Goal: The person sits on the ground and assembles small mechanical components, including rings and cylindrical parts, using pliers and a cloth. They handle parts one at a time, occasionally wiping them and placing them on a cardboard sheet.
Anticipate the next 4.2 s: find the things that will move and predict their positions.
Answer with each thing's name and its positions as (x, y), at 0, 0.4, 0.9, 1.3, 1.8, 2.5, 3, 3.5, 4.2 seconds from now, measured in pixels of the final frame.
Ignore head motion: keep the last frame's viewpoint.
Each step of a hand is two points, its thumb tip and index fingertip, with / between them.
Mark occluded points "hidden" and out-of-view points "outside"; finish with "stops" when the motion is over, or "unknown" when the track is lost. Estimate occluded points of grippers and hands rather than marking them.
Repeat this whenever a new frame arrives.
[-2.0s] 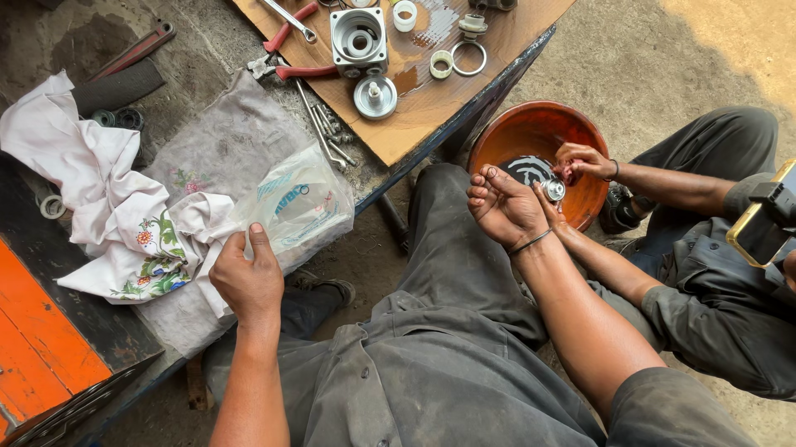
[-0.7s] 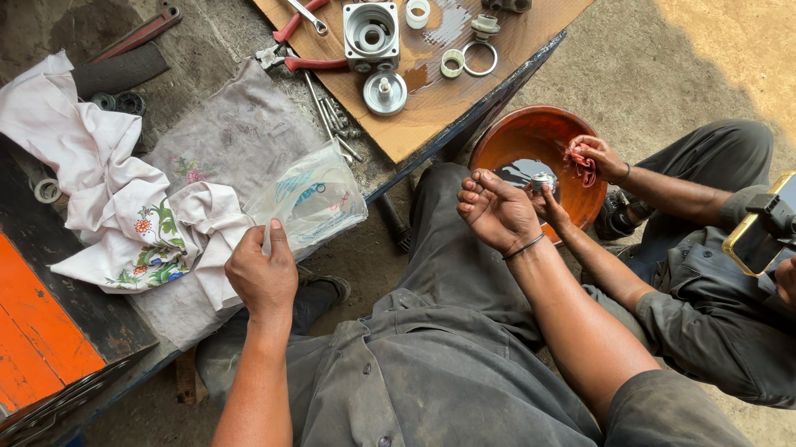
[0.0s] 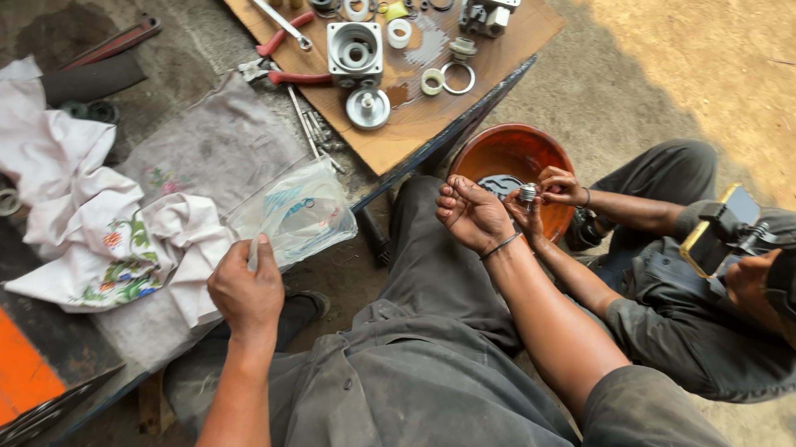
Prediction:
clear plastic bag with blue print: (294, 215) (322, 200) (333, 196) (327, 196) (298, 192) (288, 221) (275, 223) (199, 236) (158, 230)
left hand: (264, 235)/(257, 247) (287, 219)/(278, 228) (297, 211)/(289, 224) (292, 214)/(286, 227) (258, 207)/(255, 245) (267, 231)/(257, 263) (237, 232)/(232, 265) (155, 245)/(151, 240) (65, 228)/(82, 226)
right hand: (460, 181)/(455, 184) (504, 185)/(499, 186) (519, 192)/(515, 185) (517, 194)/(514, 192) (499, 176)/(496, 179) (298, 232)/(296, 225) (296, 265)/(280, 231) (252, 270)/(225, 210) (268, 199)/(235, 182)

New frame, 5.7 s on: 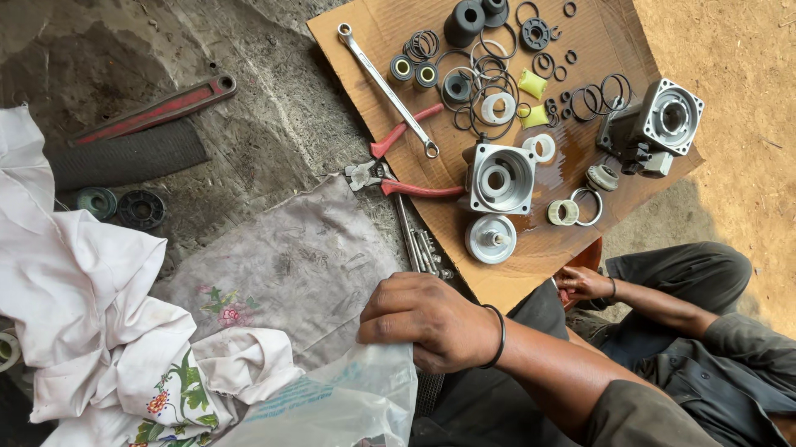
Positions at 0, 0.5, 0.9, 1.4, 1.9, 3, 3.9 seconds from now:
clear plastic bag with blue print: (336, 404) (303, 372) (294, 395) (391, 435) (413, 356) (406, 331) (419, 354)
left hand: (192, 406)/(185, 398) (227, 372)/(219, 362) (266, 353)/(253, 337) (388, 442)/(367, 400) outside outside outside
right hand: (386, 360)/(363, 340) (360, 316)/(323, 307) (399, 366)/(348, 360) outside (557, 444)/(550, 437) (510, 423)/(495, 412) (545, 392)/(516, 382)

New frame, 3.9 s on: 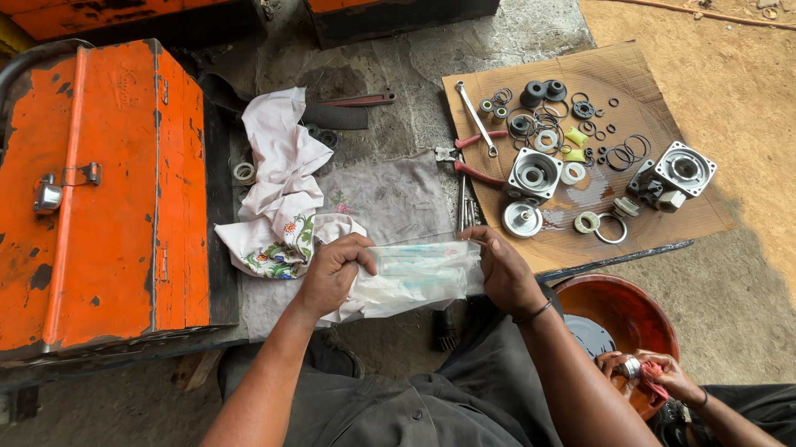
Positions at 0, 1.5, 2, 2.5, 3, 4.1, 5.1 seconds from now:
clear plastic bag with blue print: (414, 278) (409, 47) stops
white plastic bushing: (572, 173) (572, 173) (572, 173) (572, 173) (572, 173) (572, 173) (534, 243)
left hand: (352, 268)/(368, 272) (379, 222)/(379, 221) (381, 233)/(380, 235) (375, 244)/(378, 239) (420, 278)/(419, 257) (403, 270)/(399, 260) (403, 273)/(398, 262)
right hand: (483, 248)/(465, 240) (406, 63)/(423, 34) (418, 289)/(417, 256) (425, 297)/(430, 267) (446, 302)/(424, 284) (590, 204)/(599, 200) (540, 257)/(548, 255)

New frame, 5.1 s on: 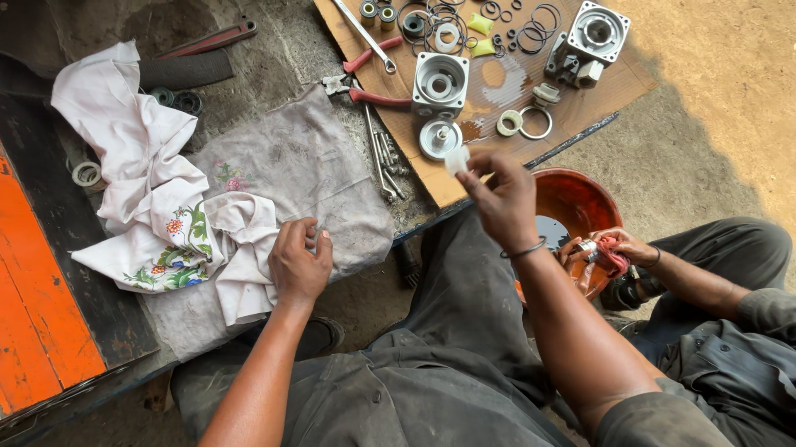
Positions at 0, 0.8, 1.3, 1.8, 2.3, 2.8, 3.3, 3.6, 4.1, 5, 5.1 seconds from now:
red-handled pliers: (356, 82) (356, 82) (356, 82) (356, 82) (356, 82) (358, 70) (331, 54) (318, 62) (378, 158) (369, 192) (361, 193)
white plastic bushing: (456, 160) (485, 124) (481, 101) stops
small yellow grease sachet: (484, 47) (484, 47) (484, 47) (485, 45) (338, 168) (319, 199) (321, 200) (326, 203) (348, 184) stops
left hand: (324, 236)/(315, 225) (340, 233)/(326, 205) (317, 202)/(314, 197) (319, 203)/(314, 199) (321, 173)/(319, 162) (305, 191)/(309, 187) (306, 194)/(307, 184) (315, 196)/(315, 188) (342, 188)/(326, 165) (338, 198)/(328, 180) (338, 198)/(327, 179)
right hand: (462, 175)/(470, 170) (477, 137)/(491, 130) (489, 71)/(493, 61) (476, 48)/(490, 44) (337, 171)/(337, 164) (354, 75)/(365, 81) (333, 54)/(344, 51) (326, 61)/(346, 62) (382, 171)/(382, 158) (363, 188)/(372, 189) (350, 189)/(368, 189)

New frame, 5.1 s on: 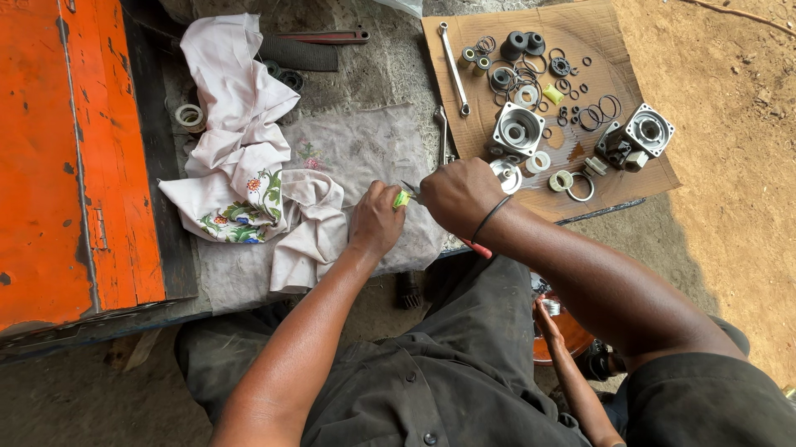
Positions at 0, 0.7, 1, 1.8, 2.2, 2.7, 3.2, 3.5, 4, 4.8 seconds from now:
red-handled pliers: (429, 207) (401, 182) (401, 185) (421, 211) (419, 215) (426, 219) (437, 226) (460, 198) (537, 18) (456, 9)
small yellow grease sachet: (400, 199) (396, 189) (394, 189) (392, 190) (395, 190) (396, 194) (400, 195) (400, 195) (406, 192) (412, 180)
right hand: (434, 201)/(447, 205) (417, 194)/(428, 200) (415, 197)/(427, 204) (444, 205)/(447, 202) (447, 213)/(449, 213) (445, 221)/(451, 219) (456, 238)/(463, 228) (483, 212)/(486, 202) (556, 44)/(550, 20) (477, 6)/(472, 10)

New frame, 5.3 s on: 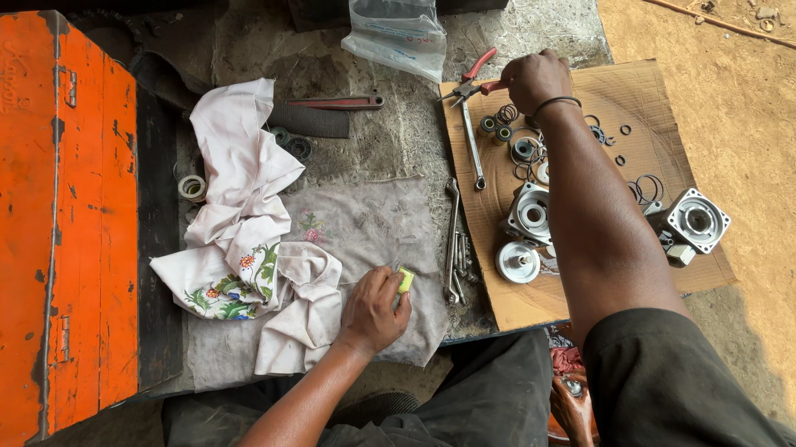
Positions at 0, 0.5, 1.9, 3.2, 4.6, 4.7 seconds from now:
small yellow grease sachet: (404, 279) (403, 284) (377, 318) (382, 319) (388, 344) (389, 345)
left hand: (403, 295)/(398, 277) (405, 297)/(396, 272) (395, 321)/(389, 310) (393, 327)/(389, 322) (401, 347)/(392, 349) (401, 348)/(392, 350)
right hand: (502, 71)/(496, 77) (473, 155)/(476, 139) (404, 389)/(419, 337) (401, 392)/(420, 337) (406, 366)/(398, 346) (407, 366)/(399, 346)

